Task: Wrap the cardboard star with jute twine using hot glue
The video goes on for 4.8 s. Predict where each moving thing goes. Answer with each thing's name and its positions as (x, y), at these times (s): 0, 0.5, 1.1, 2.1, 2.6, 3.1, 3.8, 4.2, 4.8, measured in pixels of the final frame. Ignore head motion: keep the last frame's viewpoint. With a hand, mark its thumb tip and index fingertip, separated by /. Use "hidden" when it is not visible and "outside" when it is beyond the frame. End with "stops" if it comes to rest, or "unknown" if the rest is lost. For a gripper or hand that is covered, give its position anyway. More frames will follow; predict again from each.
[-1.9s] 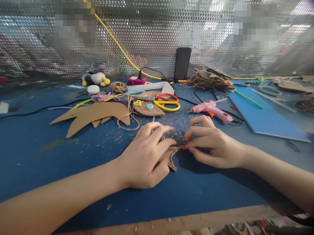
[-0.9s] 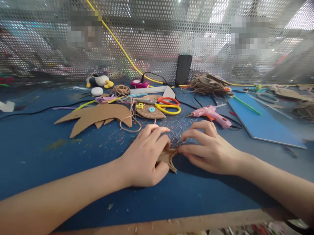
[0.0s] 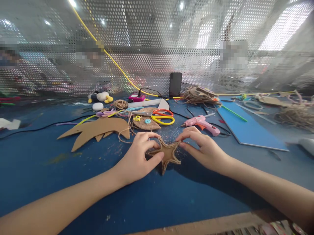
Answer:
cardboard star: (167, 153) (165, 149) (164, 143) (170, 140) (172, 139) (174, 136) (173, 153) (173, 153) (172, 160)
jute twine strand: (152, 132) (149, 133) (148, 135) (155, 135) (157, 137) (149, 140) (150, 140) (156, 142) (162, 149)
left hand: (161, 152)/(158, 154) (159, 148)/(156, 150) (159, 144)/(158, 145) (156, 145)/(156, 146) (154, 143)/(155, 146) (139, 138)/(151, 131) (149, 136)/(149, 138) (151, 142)/(152, 147) (157, 147)/(157, 148)
right hand: (182, 144)/(178, 142) (196, 124)/(190, 121) (178, 149)/(173, 147) (184, 142)/(178, 140) (187, 142)/(182, 141) (188, 140)/(182, 140) (189, 144)/(184, 145) (186, 150)/(187, 148) (181, 156)/(179, 152)

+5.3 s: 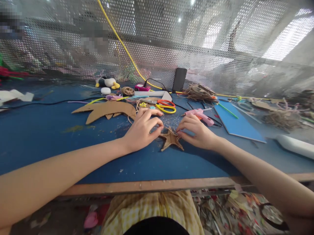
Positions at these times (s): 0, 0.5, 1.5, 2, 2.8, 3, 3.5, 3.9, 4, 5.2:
cardboard star: (171, 139) (171, 139) (172, 141) (172, 142) (173, 147) stops
jute twine strand: (164, 129) (164, 126) (166, 130) (169, 131) (168, 130) (168, 131) (169, 129) (165, 118) (164, 116) (161, 116)
pink hot glue gun: (198, 114) (198, 114) (198, 114) (198, 114) (198, 114) (198, 114) (198, 114) (196, 114) (197, 114) (200, 101)
left hand: (161, 126)/(161, 128) (158, 123)/(158, 124) (157, 134)/(166, 129) (165, 147)/(170, 135) (166, 135)/(166, 133) (167, 136)/(166, 136) (167, 137)/(167, 137) (158, 121)/(156, 124) (156, 118)/(154, 122) (153, 117)/(153, 122)
right hand: (178, 135)/(175, 134) (181, 130)/(176, 128) (182, 131)/(175, 131) (179, 134)/(176, 133) (176, 133)/(174, 133) (174, 135)/(171, 135) (173, 134)/(170, 134) (191, 115)/(195, 112) (194, 115)/(201, 112) (204, 107)/(205, 101)

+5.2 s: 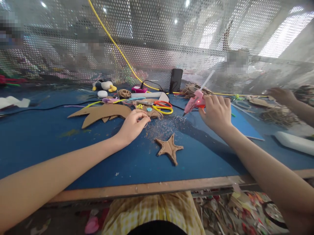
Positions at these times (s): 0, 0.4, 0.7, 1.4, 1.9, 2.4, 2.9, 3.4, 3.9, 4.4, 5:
jute twine strand: (157, 117) (158, 126) (160, 128) (161, 130) (162, 132) (163, 131) (164, 131) stops
pink hot glue gun: (196, 101) (182, 116) (178, 122) (177, 123) (179, 124) (181, 123) (182, 123) (185, 122) (186, 120) (187, 114) (193, 114)
left hand: (149, 118)/(149, 123) (151, 125)/(151, 131) (154, 131)/(154, 137) (157, 134)/(156, 139) (157, 136)/(156, 141) (158, 136)/(156, 141) (158, 136)/(156, 141) (158, 136)/(156, 141) (157, 136)/(156, 140) (157, 136)/(155, 141) (160, 132)/(158, 135)
right hand: (200, 107)/(201, 101) (184, 122)/(191, 120) (181, 124)/(185, 124) (184, 122)/(183, 122) (185, 122)/(183, 121) (187, 121)/(184, 120) (189, 120)/(185, 119) (191, 118)/(188, 116) (193, 116)/(190, 115) (193, 113)/(189, 106) (190, 113)/(189, 105)

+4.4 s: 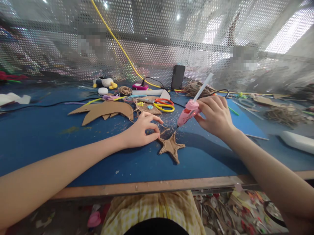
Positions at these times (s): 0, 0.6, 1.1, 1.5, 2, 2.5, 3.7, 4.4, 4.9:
jute twine strand: (165, 129) (166, 128) (165, 131) (164, 136) (166, 140) (167, 140) (169, 136) stops
pink hot glue gun: (189, 112) (196, 112) (200, 112) stops
left hand: (158, 134)/(156, 139) (161, 130)/(159, 133) (163, 132)/(163, 133) (157, 140)/(160, 139) (162, 145)/(161, 144) (162, 144)/(161, 144) (162, 144)/(165, 145) stops
right hand: (196, 111)/(191, 103) (192, 111)/(191, 102) (171, 134)/(167, 133) (173, 135)/(171, 136) (172, 140)/(172, 142) (171, 141)/(173, 144) (173, 144)/(171, 143) (175, 142)/(173, 143) (177, 139)/(173, 140)

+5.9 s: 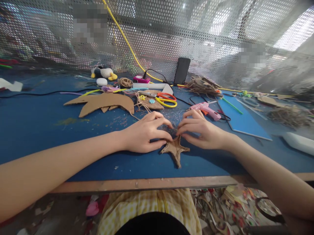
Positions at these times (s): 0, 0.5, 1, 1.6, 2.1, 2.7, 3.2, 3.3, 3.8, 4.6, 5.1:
jute twine strand: (175, 133) (175, 132) (175, 133) (175, 134) (174, 136) (173, 135) (172, 136) (169, 133) (167, 132) (167, 137) (166, 136)
left hand: (165, 142)/(172, 142) (165, 144)/(173, 143) (167, 147)/(172, 142) (166, 153)/(166, 146) (166, 151)/(171, 145) (167, 147)/(170, 142) (166, 141)/(171, 138) (165, 134)/(172, 133) (163, 133)/(162, 135) (166, 135)/(166, 135) (165, 136)/(162, 136)
right hand: (185, 135)/(176, 136) (184, 135)/(178, 137) (179, 138)/(180, 138) (186, 135)/(181, 139) (184, 142)/(178, 146) (181, 147)/(177, 145) (181, 147)/(175, 145) (181, 147)/(175, 145) (184, 135)/(187, 138) (178, 103)/(178, 105) (160, 102)/(164, 98)

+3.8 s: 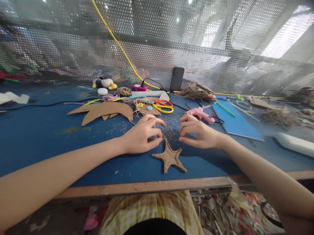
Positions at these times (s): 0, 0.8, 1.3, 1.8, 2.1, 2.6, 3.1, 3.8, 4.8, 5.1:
jute twine strand: (164, 136) (163, 142) (163, 141) (162, 140) (162, 137) (162, 136) (162, 138) (162, 139) (153, 133) (135, 113)
red and yellow scissors: (157, 105) (157, 105) (155, 102) (182, 107) (198, 123) (197, 136) (197, 137) (197, 138) (196, 136) (198, 129)
left hand: (161, 138)/(160, 140) (163, 139)/(163, 140) (163, 140)/(160, 140) (161, 139)/(159, 140) (161, 137)/(159, 139) (160, 135)/(159, 137) (161, 136)/(160, 138) (160, 136)/(158, 139) (149, 125)/(153, 121) (153, 136)/(161, 143)
right hand: (180, 139)/(183, 142) (174, 109)/(174, 111) (158, 109)/(161, 104) (178, 109)/(187, 108) (194, 130)/(201, 123) (200, 139)/(200, 133) (204, 137)/(199, 134) (203, 139)/(205, 139) (202, 135)/(202, 134) (199, 131)/(203, 128)

